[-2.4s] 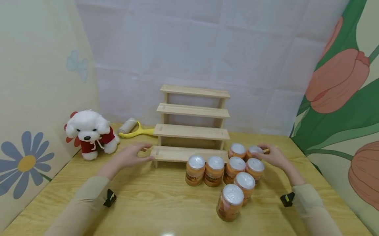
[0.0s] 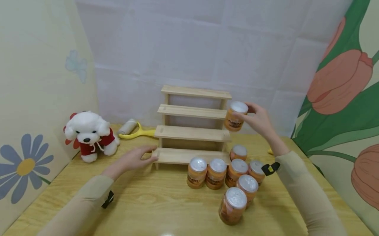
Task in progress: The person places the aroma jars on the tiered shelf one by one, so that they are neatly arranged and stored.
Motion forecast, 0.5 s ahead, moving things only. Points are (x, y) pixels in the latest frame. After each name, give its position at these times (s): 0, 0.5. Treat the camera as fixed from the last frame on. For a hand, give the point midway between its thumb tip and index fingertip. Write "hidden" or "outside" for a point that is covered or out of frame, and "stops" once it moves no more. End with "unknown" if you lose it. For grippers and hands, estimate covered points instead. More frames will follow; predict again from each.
orange aroma jar with silver lid: (236, 116) (221, 103)
right hand: (224, 109) (209, 94)

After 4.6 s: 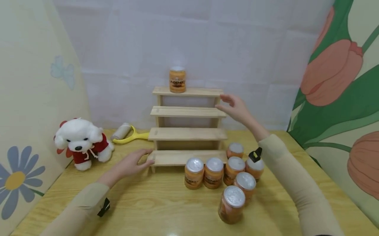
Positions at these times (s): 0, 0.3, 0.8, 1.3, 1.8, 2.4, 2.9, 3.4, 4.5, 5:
orange aroma jar with silver lid: (253, 169) (253, 169) (253, 169) (253, 169) (253, 168) (254, 167) (254, 167) (256, 161) (249, 129) (236, 112)
right hand: (206, 101) (214, 112) (225, 132) (233, 152) (237, 160) (240, 158) (241, 161) (244, 154) (238, 120) (226, 104)

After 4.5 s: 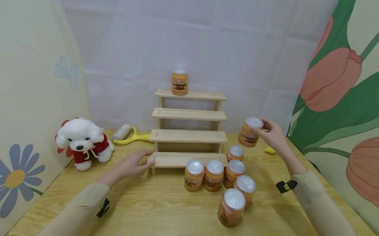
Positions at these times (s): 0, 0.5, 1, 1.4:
orange aroma jar with silver lid: (250, 132) (238, 115) (225, 102) (216, 95)
right hand: (239, 123) (227, 107) (214, 93) (206, 86)

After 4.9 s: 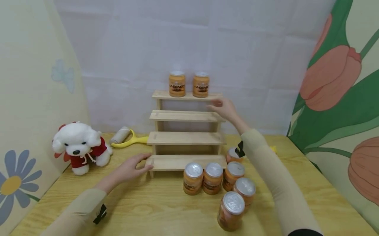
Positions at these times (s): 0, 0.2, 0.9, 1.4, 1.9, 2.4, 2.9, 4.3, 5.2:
orange aroma jar with silver lid: (234, 157) (234, 157) (234, 157) (236, 156) (239, 157) (239, 156) (239, 156) (230, 126) (200, 109)
right hand: (197, 104) (202, 111) (217, 136) (219, 150) (222, 150) (227, 152) (226, 152) (220, 117) (189, 101)

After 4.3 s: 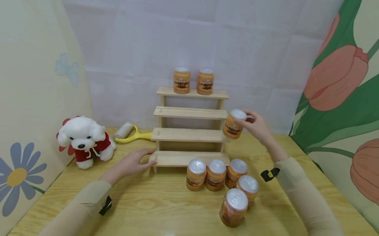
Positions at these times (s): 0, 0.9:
orange aroma jar with silver lid: (235, 124) (205, 107)
right hand: (224, 115) (194, 99)

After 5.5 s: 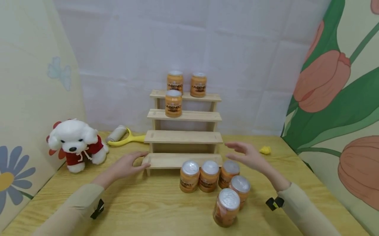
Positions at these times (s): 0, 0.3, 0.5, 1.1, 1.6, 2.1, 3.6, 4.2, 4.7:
orange aroma jar with silver lid: (229, 174) (229, 174) (228, 174) (236, 167) (236, 163) (235, 163) (233, 131) (219, 116) (205, 106)
right hand: (213, 149) (214, 157) (214, 161) (224, 157) (225, 154) (223, 156) (222, 123) (209, 107) (195, 98)

